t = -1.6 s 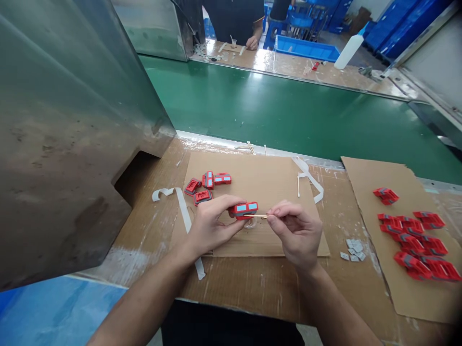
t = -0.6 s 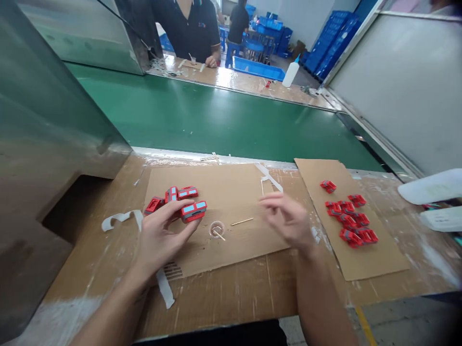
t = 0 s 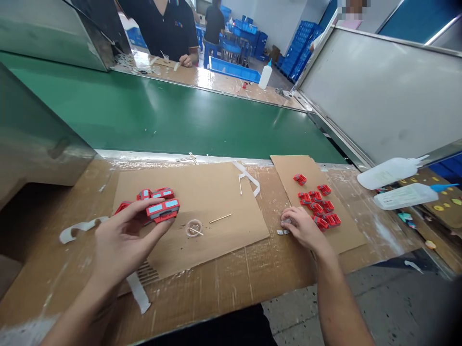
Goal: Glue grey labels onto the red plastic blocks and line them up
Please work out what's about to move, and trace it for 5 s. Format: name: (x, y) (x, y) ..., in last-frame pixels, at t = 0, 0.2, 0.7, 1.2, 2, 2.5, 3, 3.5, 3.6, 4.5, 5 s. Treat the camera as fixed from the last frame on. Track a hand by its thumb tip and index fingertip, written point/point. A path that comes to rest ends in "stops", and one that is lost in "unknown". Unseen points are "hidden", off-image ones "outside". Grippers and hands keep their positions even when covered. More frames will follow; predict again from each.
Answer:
red plastic block: (163, 210) (185, 202) (195, 202) (200, 206) (197, 217) (193, 219) (191, 219) (183, 219) (187, 220) (196, 230) (197, 228)
small grey label: (284, 222) (272, 210) (203, 211) (205, 214) (199, 224) (202, 220) hidden hidden hidden hidden hidden
left hand: (174, 215)/(166, 199) (191, 211)/(184, 192) (200, 222)/(192, 197) (201, 222)/(199, 208) (199, 228)/(198, 209) (205, 231)/(192, 213) (205, 230)/(194, 215) (197, 230)/(182, 208) (200, 236)/(186, 207) (201, 241)/(194, 219) (201, 238)/(193, 219)
right hand: (281, 221)/(281, 222) (269, 210)/(268, 210) (203, 213)/(205, 213) (207, 214)/(208, 215) (201, 224)/(203, 205) (203, 222)/(199, 219) (202, 222)/(194, 224) (201, 224)/(195, 224) (205, 221)/(199, 223) (208, 225)/(203, 230) (213, 224)/(214, 222)

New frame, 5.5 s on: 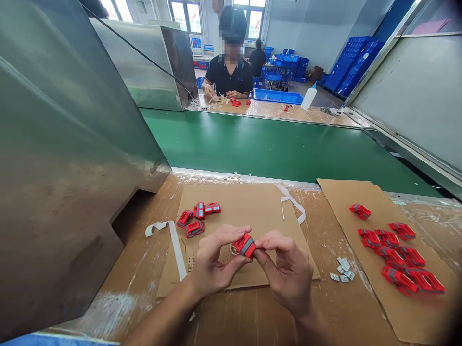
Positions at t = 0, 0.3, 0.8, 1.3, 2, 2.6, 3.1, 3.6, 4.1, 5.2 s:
red plastic block: (245, 245) (247, 242) (244, 247) (242, 252) (237, 252) (240, 256) (226, 252) (260, 247) (434, 269) (434, 269)
red plastic block: (194, 229) (194, 229) (194, 229) (194, 229) (194, 229) (194, 229) (194, 229) (197, 228) (200, 227) (212, 211)
left hand: (250, 260)/(247, 234) (253, 260)/(249, 234) (246, 258)/(252, 237) (240, 252)/(250, 250) (245, 257)/(249, 254) (249, 261)/(250, 255) (240, 255)/(241, 252) unknown
right hand: (259, 249)/(261, 250) (261, 248)/(262, 250) (261, 250)/(264, 247) (260, 253)/(265, 245) (253, 253)/(251, 255) (255, 251)/(252, 260) (250, 254)/(247, 259) (296, 259)/(290, 251) (459, 249)/outside (239, 242)/(237, 247)

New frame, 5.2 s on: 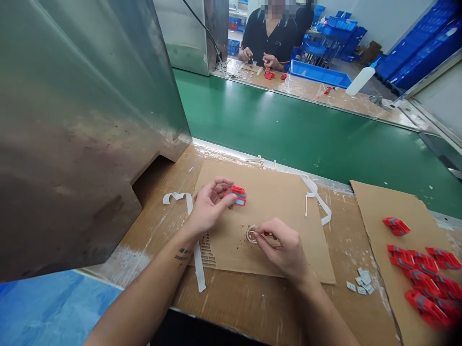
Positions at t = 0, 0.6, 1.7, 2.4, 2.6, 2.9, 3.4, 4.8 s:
red plastic block: (235, 194) (220, 184) (257, 226) (258, 227) (253, 219) (232, 197) (239, 198) (263, 222)
wooden glue swab: (257, 233) (265, 228) (273, 234) (275, 234) (289, 235) (254, 240) stops
small grey label: hidden hidden hidden hidden hidden hidden (357, 274) (262, 232)
left hand: (237, 195)/(229, 184) (219, 176)/(217, 179) (260, 234)/(264, 225) (261, 235)/(264, 226) (255, 226)/(259, 216) (243, 207)/(239, 192) (247, 208)/(237, 190) (263, 242)/(266, 220)
right hand: (258, 232)/(257, 237) (274, 226)/(278, 227) (286, 235)/(294, 241) (286, 236)/(294, 243) (299, 240)/(308, 247) (269, 248)/(264, 248) (363, 274)/(357, 272) (268, 230)/(279, 236)

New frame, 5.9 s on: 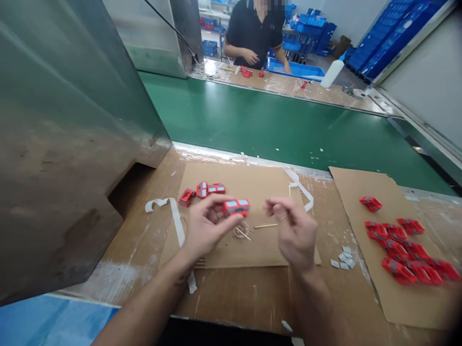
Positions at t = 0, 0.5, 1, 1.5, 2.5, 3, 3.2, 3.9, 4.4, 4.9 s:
red plastic block: (236, 208) (206, 186) (212, 189) (217, 192) (237, 208) (241, 214) (242, 216) (243, 218) (242, 225) (247, 228)
small grey label: (287, 326) (287, 326) (287, 326) outside (260, 216) (247, 217) (247, 218) (247, 223) (253, 221) (255, 223)
left hand: (242, 215)/(233, 200) (213, 187)/(204, 179) unknown
right hand: (284, 202)/(274, 201) outside outside outside (264, 219)/(268, 206) (256, 225)/(261, 213) (254, 226)/(256, 215) (251, 230)/(250, 222) (252, 229)/(250, 222) (257, 231)/(254, 230)

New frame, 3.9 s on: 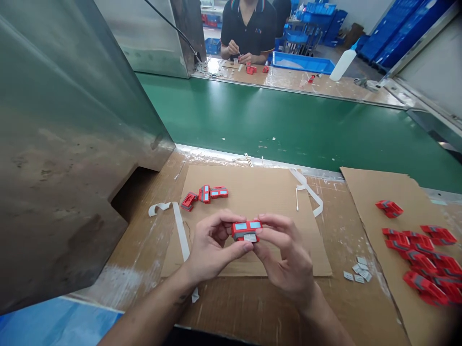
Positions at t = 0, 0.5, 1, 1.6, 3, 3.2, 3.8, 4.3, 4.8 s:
red plastic block: (246, 230) (245, 238) (249, 242) (246, 243) (250, 242) (251, 242) (247, 249) (248, 244) (248, 244)
small grey label: (250, 237) (256, 237) (259, 240) (262, 243) (266, 247) (267, 247) (265, 254) (265, 250) hidden
left hand: (255, 248)/(249, 224) (255, 265)/(250, 223) (259, 268)/(254, 231) (258, 270)/(255, 231) (257, 268)/(257, 232) (258, 269)/(257, 232) (256, 278)/(257, 238) (257, 271)/(256, 232) (259, 267)/(255, 234)
right hand: (255, 243)/(254, 235) (256, 242)/(254, 236) (262, 245)/(258, 246) (262, 253)/(257, 249) (270, 247)/(259, 253) (269, 247)/(259, 254) (272, 253)/(266, 278) (268, 251)/(271, 274) (268, 251)/(272, 268)

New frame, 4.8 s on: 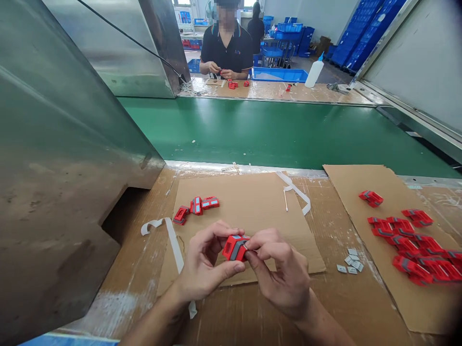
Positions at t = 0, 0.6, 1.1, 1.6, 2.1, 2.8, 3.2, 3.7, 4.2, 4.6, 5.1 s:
red plastic block: (235, 248) (237, 244) (240, 251) (237, 247) (345, 214) (372, 211) (385, 209) stops
red plastic block: (196, 206) (196, 206) (196, 206) (196, 206) (196, 206) (197, 213) (178, 200) (193, 206) (195, 208) (200, 211) (232, 234)
wooden glue swab: hidden hidden hidden hidden (240, 247) (240, 247) (242, 248) (235, 242) (239, 242) (245, 237) (251, 238)
left hand: (245, 269)/(240, 238) (232, 259)/(226, 248) (233, 244)/(234, 246) (231, 248)/(236, 249) (206, 216)/(206, 194) (202, 214)/(202, 200) (182, 199)/(175, 188) (197, 205)/(196, 192) (199, 206)/(193, 193) (213, 218)/(201, 205) (241, 240)/(237, 229)
right hand: (253, 252)/(255, 267) (243, 250)/(243, 236) (244, 254)/(238, 247) (243, 252)/(236, 240) (342, 220)/(345, 210) (387, 200)/(386, 194) (249, 253)/(247, 254) (237, 240)/(233, 248) (241, 241)/(238, 247) (250, 235)/(250, 237) (259, 239)/(266, 241)

